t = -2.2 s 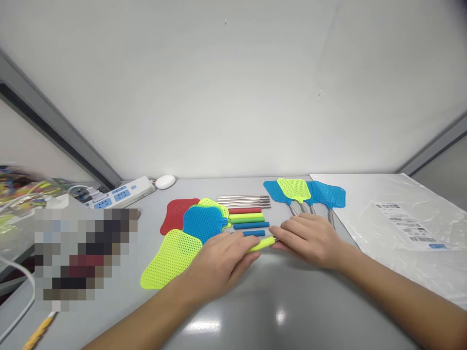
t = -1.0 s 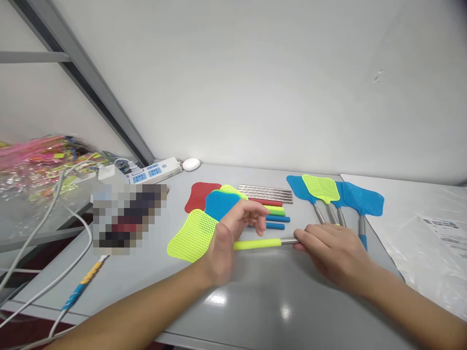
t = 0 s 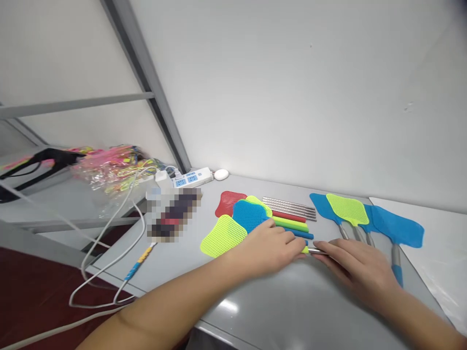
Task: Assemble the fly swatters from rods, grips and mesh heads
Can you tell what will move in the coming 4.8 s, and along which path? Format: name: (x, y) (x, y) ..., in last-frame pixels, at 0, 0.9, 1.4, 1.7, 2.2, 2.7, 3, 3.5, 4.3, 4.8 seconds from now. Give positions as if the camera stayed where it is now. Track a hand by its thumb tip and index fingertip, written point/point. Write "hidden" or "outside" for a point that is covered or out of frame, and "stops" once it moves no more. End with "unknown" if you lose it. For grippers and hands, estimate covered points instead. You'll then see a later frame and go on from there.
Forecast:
lime green grip: (302, 250) (267, 321) (271, 275) (264, 275) (266, 277) (271, 279) (274, 279) (273, 280) (275, 279) (273, 276)
telescopic metal rod: (317, 252) (296, 285) (281, 238) (283, 244) (288, 252) (293, 257) (294, 264) (294, 264) (298, 263) (291, 258)
lime green mesh head: (223, 237) (223, 237) (304, 301) (309, 300) (309, 275) (348, 233) (341, 238) (344, 235) (348, 236) (341, 232)
left hand: (309, 257)/(297, 250) (287, 313)/(279, 331) (292, 265)/(282, 287) (281, 268)/(264, 283) (280, 273)/(265, 287) (281, 277)/(267, 290) (282, 279)/(269, 292) (280, 280)/(269, 293) (281, 280)/(271, 293) (278, 277)/(269, 287)
right hand: (322, 256)/(317, 245) (339, 258)/(332, 255) outside/(313, 274) (325, 337)/(325, 276) (320, 285)/(333, 264) (364, 227)/(352, 206) (357, 231)/(346, 208) (358, 226)/(346, 207) (363, 229)/(350, 207) (358, 231)/(344, 210)

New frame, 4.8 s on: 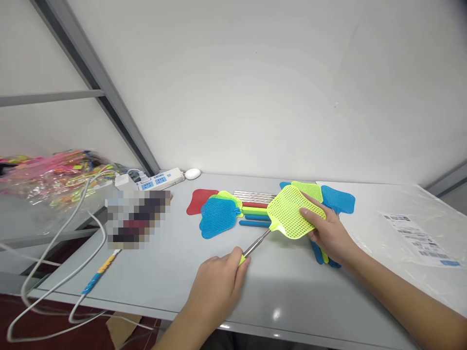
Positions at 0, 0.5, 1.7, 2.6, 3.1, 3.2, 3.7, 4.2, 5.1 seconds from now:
lime green grip: (241, 261) (252, 243) (245, 263) (246, 264) (230, 250) (228, 246) (220, 229) (213, 216) hidden
telescopic metal rod: (257, 242) (265, 232) (274, 234) (281, 235) (293, 218) (296, 209) (312, 188) (340, 202) (340, 209)
lime green mesh head: (294, 212) (301, 205) (307, 200) (327, 190) (360, 181) (378, 174) (442, 157) (466, 173) outside
left hand: (245, 260)/(238, 271) (256, 245)/(248, 255) (281, 225)/(287, 244) (282, 229)/(287, 251) (281, 222)/(270, 240) (275, 218)/(262, 233) (251, 200)/(236, 208) (268, 212)/(253, 219) (200, 177)/(199, 189)
right hand: (303, 208)/(297, 194) (306, 204)/(303, 189) (300, 213)/(293, 202) (291, 225)/(293, 233) unknown

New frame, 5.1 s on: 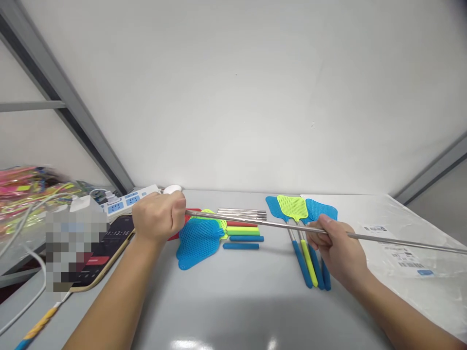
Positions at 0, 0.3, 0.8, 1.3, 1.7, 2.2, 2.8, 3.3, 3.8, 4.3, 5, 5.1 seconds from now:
lime green grip: hidden hidden hidden (115, 211) (163, 210) (211, 222) (260, 249) (204, 216) (193, 271) (214, 217) (241, 240) (244, 239)
telescopic metal rod: (325, 231) (294, 212) (263, 207) (255, 209) (291, 210) (317, 220) (355, 236) (286, 216) (284, 234) (292, 215) (291, 234) (293, 232)
lime green mesh head: (452, 211) (460, 215) (428, 208) (400, 205) (419, 212) (434, 217) outside (401, 214) (359, 207) (375, 212) (372, 233) (367, 226)
left hand: (178, 201)/(177, 213) (157, 197)/(155, 210) (112, 203)/(129, 207) (59, 200)/(104, 204) (124, 183)/(144, 196) (192, 202)/(201, 215) (265, 244)/(260, 250) (198, 205)/(194, 225) (163, 193)/(184, 211) (168, 188)/(199, 205) (237, 217)/(239, 238) (248, 228)/(244, 243)
right hand: (320, 214)/(336, 243) (334, 198)/(347, 224) (342, 192)/(351, 214) (346, 194)/(357, 211) (329, 197)/(337, 215) (314, 206)/(320, 227) (294, 224)/(300, 250) (339, 200)/(337, 225) (323, 202)/(327, 222) (330, 201)/(335, 217) (307, 216)/(284, 225) (308, 215)/(285, 224)

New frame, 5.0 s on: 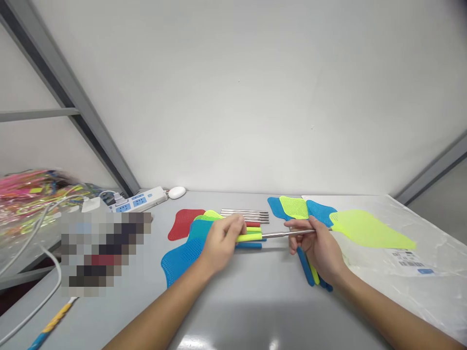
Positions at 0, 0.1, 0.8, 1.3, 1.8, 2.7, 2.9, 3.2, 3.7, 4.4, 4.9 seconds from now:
lime green grip: (245, 238) (248, 237) (221, 218) (226, 223) (248, 228) (322, 247) (322, 250) (325, 253) (327, 272) stops
telescopic metal rod: (293, 232) (295, 231) (268, 209) (262, 218) (273, 221) (319, 226) (319, 228) (322, 233) (321, 236) (320, 241) (320, 241)
lime green mesh head: (371, 230) (366, 224) (332, 197) (320, 209) (318, 207) (316, 205) (315, 207) (317, 209) (312, 209) (315, 213) (312, 213)
left hand: (241, 216)/(243, 236) (252, 227)/(248, 241) (218, 207)/(201, 226) (224, 214)/(208, 233) (245, 228)/(241, 239) (332, 266)/(328, 266) (335, 269)/(328, 267) (343, 282)/(330, 273) (348, 295)/(339, 272) (334, 286)/(323, 281) (240, 240)/(231, 241)
right hand: (308, 215)/(286, 224) (309, 214)/(287, 223) (336, 206)/(308, 204) (326, 210)/(316, 221) unknown

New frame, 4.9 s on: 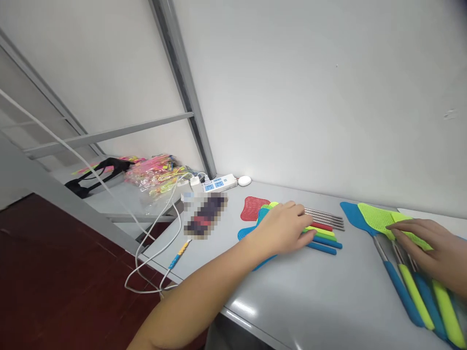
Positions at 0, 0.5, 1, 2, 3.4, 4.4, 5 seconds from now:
blue grip: (320, 248) (320, 248) (327, 245) (323, 241) (338, 249) (341, 258) (328, 247)
telescopic metal rod: hidden hidden (316, 210) (387, 239) (375, 249) (372, 263) (368, 259)
left hand: (317, 233)/(304, 231) (317, 249)/(308, 245) (327, 264)/(326, 254) (326, 252)/(318, 245) (339, 250)/(339, 249) (348, 261)/(349, 260) (340, 247)/(343, 243)
right hand: (398, 238)/(394, 232) (345, 226)/(342, 228) (314, 208)/(315, 210) (408, 246)/(405, 245) (390, 252)/(401, 256) (373, 267)/(369, 260) (387, 265)/(378, 263)

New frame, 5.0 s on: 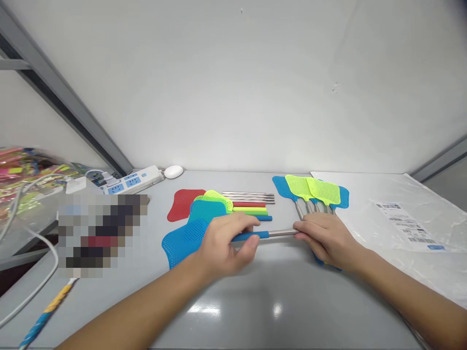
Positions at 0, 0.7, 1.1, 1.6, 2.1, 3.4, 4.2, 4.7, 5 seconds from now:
blue mesh head: (185, 244) (185, 244) (185, 244) (185, 244) (186, 255) (227, 252) (229, 257) (227, 261) (236, 215)
blue grip: (250, 236) (255, 241) (267, 238) (316, 199) (352, 227) (346, 234) (339, 235) (342, 246) (344, 234)
telescopic metal rod: (287, 232) (287, 240) (287, 234) (296, 225) (304, 216) (293, 238) (285, 240) (284, 248) (289, 225)
left hand: (258, 235)/(263, 228) (267, 240)/(269, 234) (273, 245)/(276, 233) (220, 196)/(216, 207) (202, 248)/(196, 224) (243, 216)/(231, 227) (253, 226)/(239, 233) (259, 224)/(244, 236) (224, 191)/(223, 168)
right hand: (299, 233)/(294, 233) (293, 243)/(291, 243) (298, 233)/(285, 231) (309, 217)/(306, 213) (306, 217)/(306, 216) (305, 225)/(309, 237) (308, 222)/(296, 238) (304, 235)/(297, 246) (314, 218)/(300, 224)

